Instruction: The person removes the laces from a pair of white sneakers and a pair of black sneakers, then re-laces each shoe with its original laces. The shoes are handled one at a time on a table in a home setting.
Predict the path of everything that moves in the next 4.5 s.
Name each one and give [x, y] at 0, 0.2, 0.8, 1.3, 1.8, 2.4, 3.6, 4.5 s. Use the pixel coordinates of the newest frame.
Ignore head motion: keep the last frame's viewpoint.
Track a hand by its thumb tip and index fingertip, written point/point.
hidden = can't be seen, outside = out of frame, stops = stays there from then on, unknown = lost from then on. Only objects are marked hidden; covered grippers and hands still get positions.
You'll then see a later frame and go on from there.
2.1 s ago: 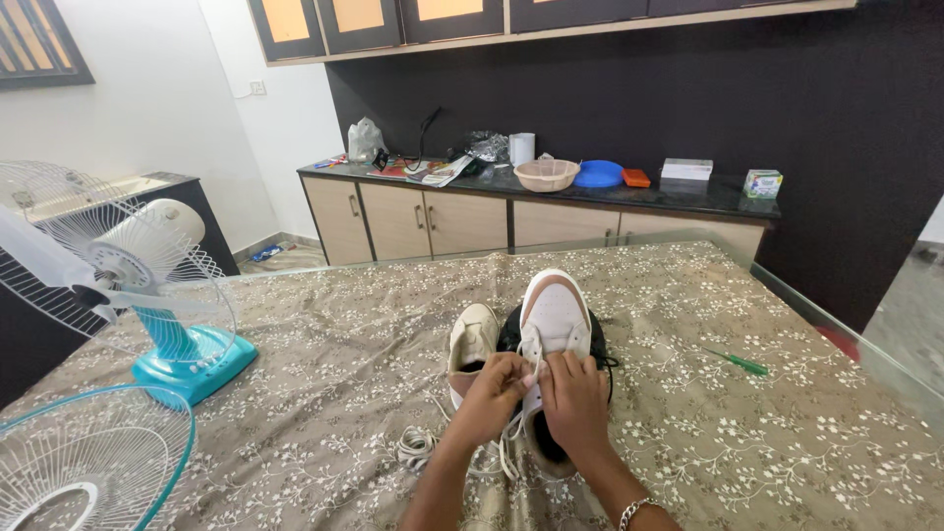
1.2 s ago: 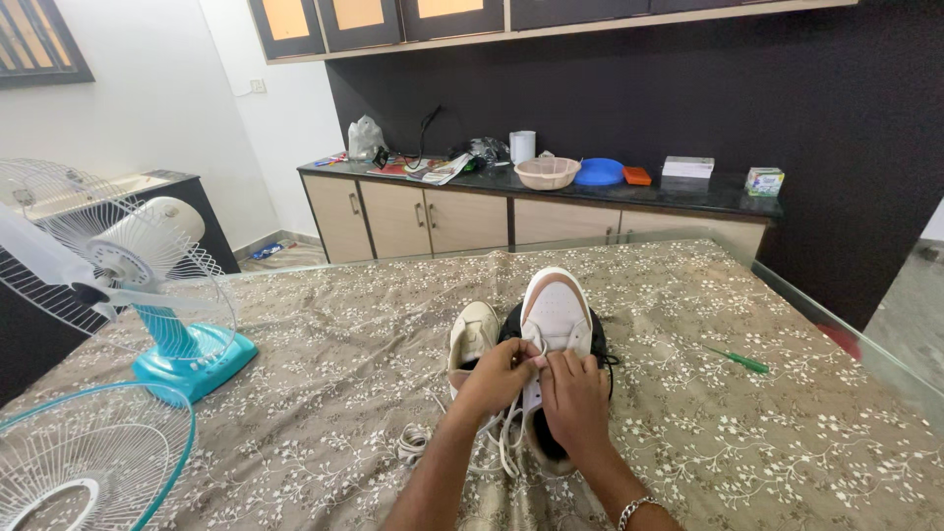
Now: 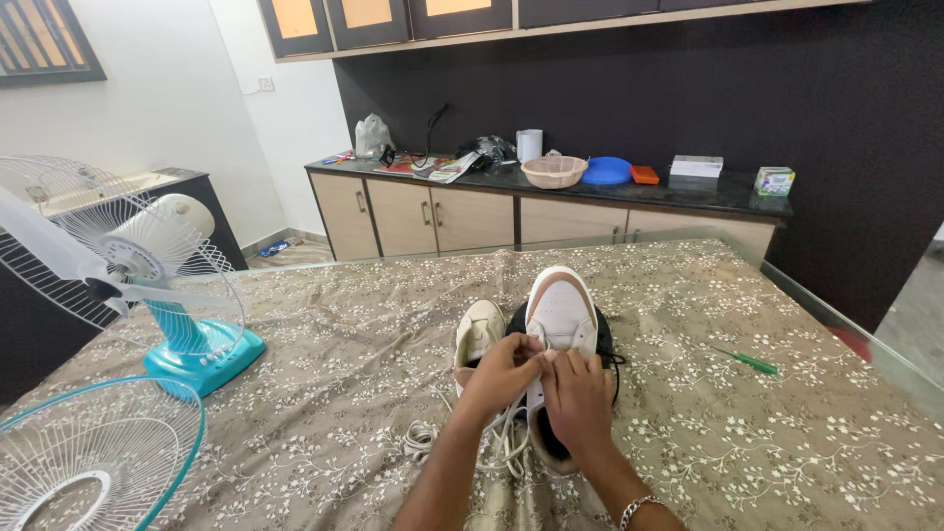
white sneaker with tan heel: [561, 361] [562, 362] [561, 363] [560, 363] [560, 364] [559, 365] [537, 366] [554, 363]
white shoelace: [512, 431] [513, 433] [509, 445] [507, 437] [507, 441] [505, 450] [504, 463] [500, 450]
left hand: [545, 357]/[538, 355] [550, 355]/[544, 356] [537, 400]/[534, 396] [535, 377]/[527, 376] [549, 363]/[541, 358] [533, 382]/[533, 369] [515, 370]/[516, 365] [520, 435]/[507, 407]
right hand: [545, 369]/[553, 365] [547, 369]/[555, 366] [549, 370]/[553, 364] [545, 369]/[552, 364] [546, 370]/[554, 367] [547, 373]/[553, 367] [517, 386]/[524, 373] [547, 376]/[554, 367]

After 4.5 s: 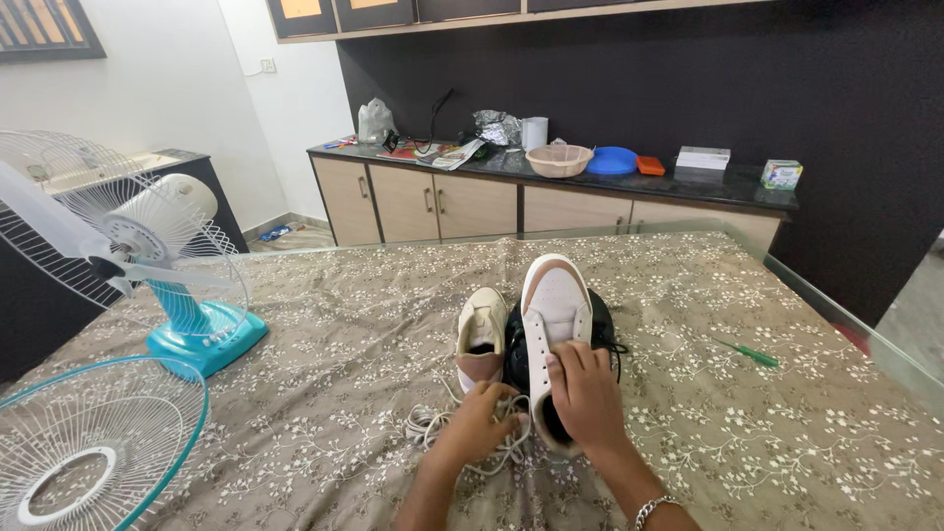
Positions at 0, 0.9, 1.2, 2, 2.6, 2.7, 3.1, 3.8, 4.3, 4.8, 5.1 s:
white sneaker with tan heel: [558, 351] [568, 353] [603, 308] [521, 309] [485, 326] [480, 325] [473, 340] stops
white sneaker with tan heel: [481, 341] [481, 341] [481, 341] [471, 343] [423, 322] [421, 325] [420, 325] [419, 333] [423, 341] stops
white shoelace: [501, 435] [496, 443] [552, 422] [517, 447] [517, 447] [517, 447] [517, 447] [517, 447] [517, 447] [493, 453] [554, 425]
left hand: [522, 421]/[510, 393] [504, 423]/[501, 403] [572, 425]/[560, 402] [471, 386]/[467, 358] [422, 373]/[416, 352] [422, 376]/[416, 353] [422, 381]/[415, 359] [420, 382]/[416, 358] [431, 401]/[396, 368] [471, 439]/[443, 396] [496, 413]/[496, 414]
right hand: [550, 363]/[557, 355] [598, 402]/[604, 394] [638, 353]/[639, 353] [558, 331]/[556, 338] [506, 329]/[518, 344] [501, 329]/[510, 339] [492, 332]/[495, 328] [470, 373]/[472, 354] [470, 403]/[478, 364] [510, 453]/[512, 438] [538, 384]/[539, 388]

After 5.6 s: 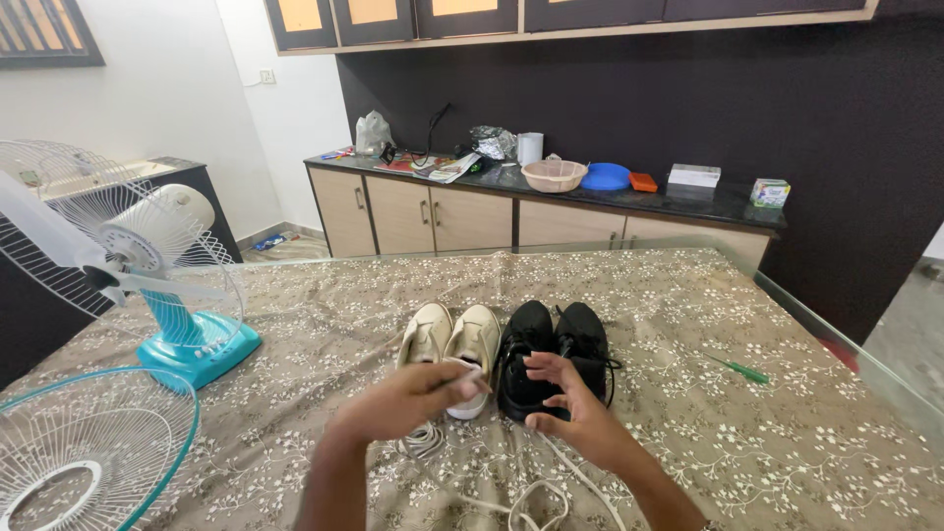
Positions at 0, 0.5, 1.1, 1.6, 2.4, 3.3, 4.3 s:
white shoelace: [540, 491] [543, 473] [560, 442] [577, 437] [518, 430] [475, 444] [382, 456]
left hand: [467, 390]/[478, 388] [536, 398]/[520, 377] [555, 489]/[535, 434] [570, 478]/[577, 473] [241, 329]/[205, 331] [487, 397]/[481, 360] [526, 417]/[524, 419]
right hand: [532, 416]/[531, 368] [588, 372]/[580, 394] [689, 310]/[664, 327] [708, 308]/[684, 321] [617, 354]/[608, 376] [537, 417]/[523, 413] [549, 414]/[540, 424]

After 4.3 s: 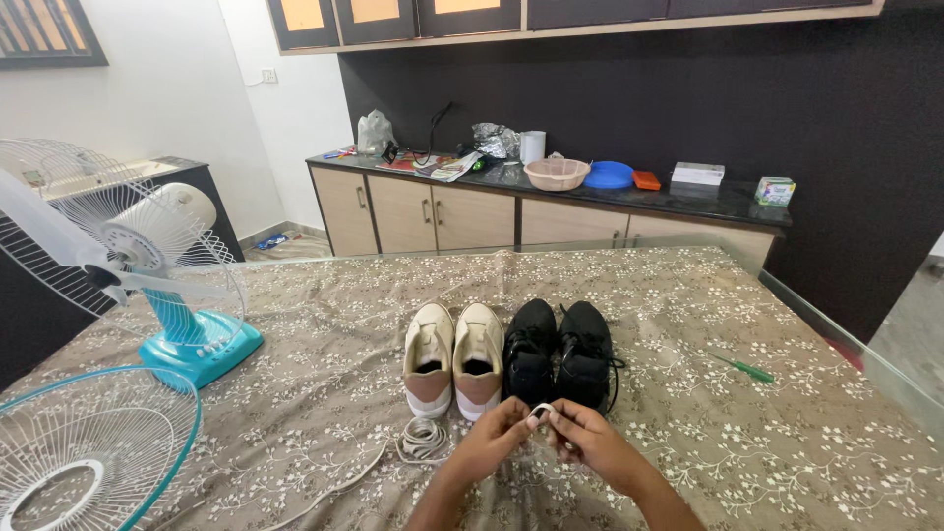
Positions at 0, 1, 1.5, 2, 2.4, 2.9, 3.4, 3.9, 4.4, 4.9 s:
white shoelace: [386, 457] [387, 458] [451, 465] [547, 419] [565, 407] [544, 430] [539, 437] [565, 401] [528, 448] [581, 394]
left hand: [532, 419]/[530, 420] [514, 426]/[514, 421] [557, 461]/[547, 453] [528, 429]/[525, 427] [545, 464]/[542, 450] [523, 437]/[521, 431] [533, 449]/[534, 434] [547, 454]/[539, 447] [512, 428]/[510, 419] [556, 463]/[550, 451]
right hand: [554, 415]/[545, 426] [567, 458]/[553, 469] [609, 384]/[587, 380] [565, 408]/[547, 421] [566, 395]/[553, 379] [562, 420]/[544, 436] [548, 427]/[536, 441] [577, 403]/[557, 382] [541, 449]/[528, 468] [582, 401]/[563, 387]

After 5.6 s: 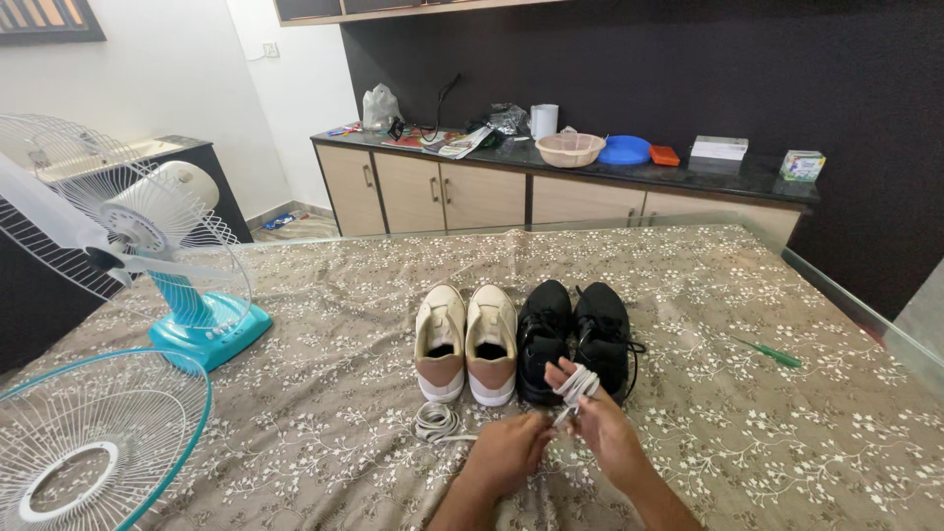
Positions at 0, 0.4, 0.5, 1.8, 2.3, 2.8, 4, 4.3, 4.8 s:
white shoelace: [577, 386] [563, 422] [556, 437] [547, 435] [557, 421] [537, 420] [495, 425] [502, 423] [494, 420]
left hand: [549, 433]/[541, 426] [550, 432]/[541, 421] [543, 423]/[536, 412] [548, 420]/[555, 424] [550, 415]/[552, 410] [531, 403]/[533, 398] [490, 446]/[494, 427] [510, 439]/[503, 419] [497, 395]/[477, 350]
right hand: [587, 394]/[565, 371] [573, 414]/[559, 429] [567, 427]/[557, 457] [537, 447]/[529, 445] [544, 426]/[546, 416] [543, 418]/[548, 409] [568, 388]/[582, 350] [547, 393]/[552, 330] [542, 399]/[528, 334]

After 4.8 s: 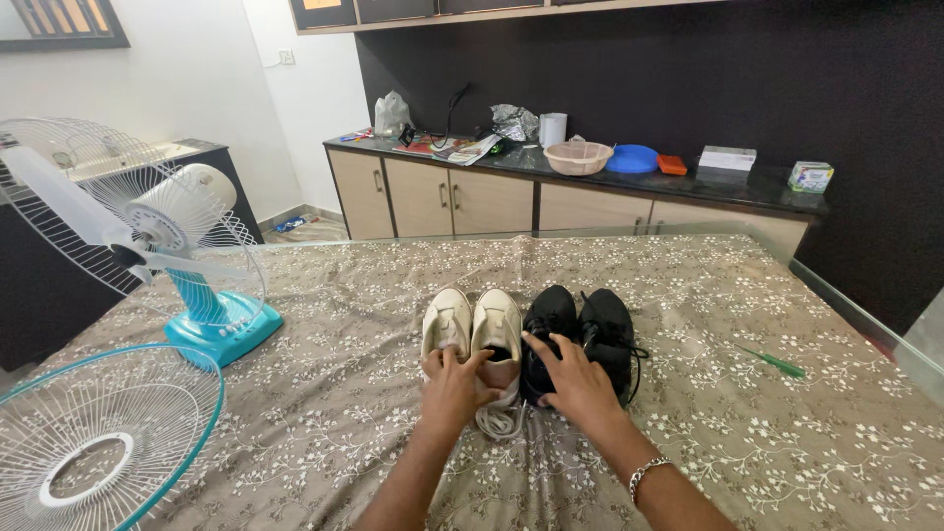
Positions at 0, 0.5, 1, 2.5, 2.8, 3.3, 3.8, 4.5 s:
black sneaker: [549, 344] [549, 341] [539, 300] [501, 329] [509, 342] [524, 348] [540, 354] [541, 359]
black sneaker: [608, 347] [608, 347] [608, 347] [587, 332] [561, 334] [565, 341] [575, 367] [575, 367]
left hand: [502, 398]/[483, 353] [499, 396]/[480, 363] [532, 393]/[517, 322] [495, 424]/[492, 406] [498, 438]/[497, 420] [513, 447]/[512, 426] [526, 457]/[526, 428] [508, 398]/[495, 375]
right hand: [546, 402]/[533, 338] [541, 390]/[533, 359] [549, 382]/[545, 360] [574, 373]/[596, 341] [551, 376]/[568, 339] [554, 382]/[566, 342] [562, 375]/[575, 363] [553, 391]/[564, 374]

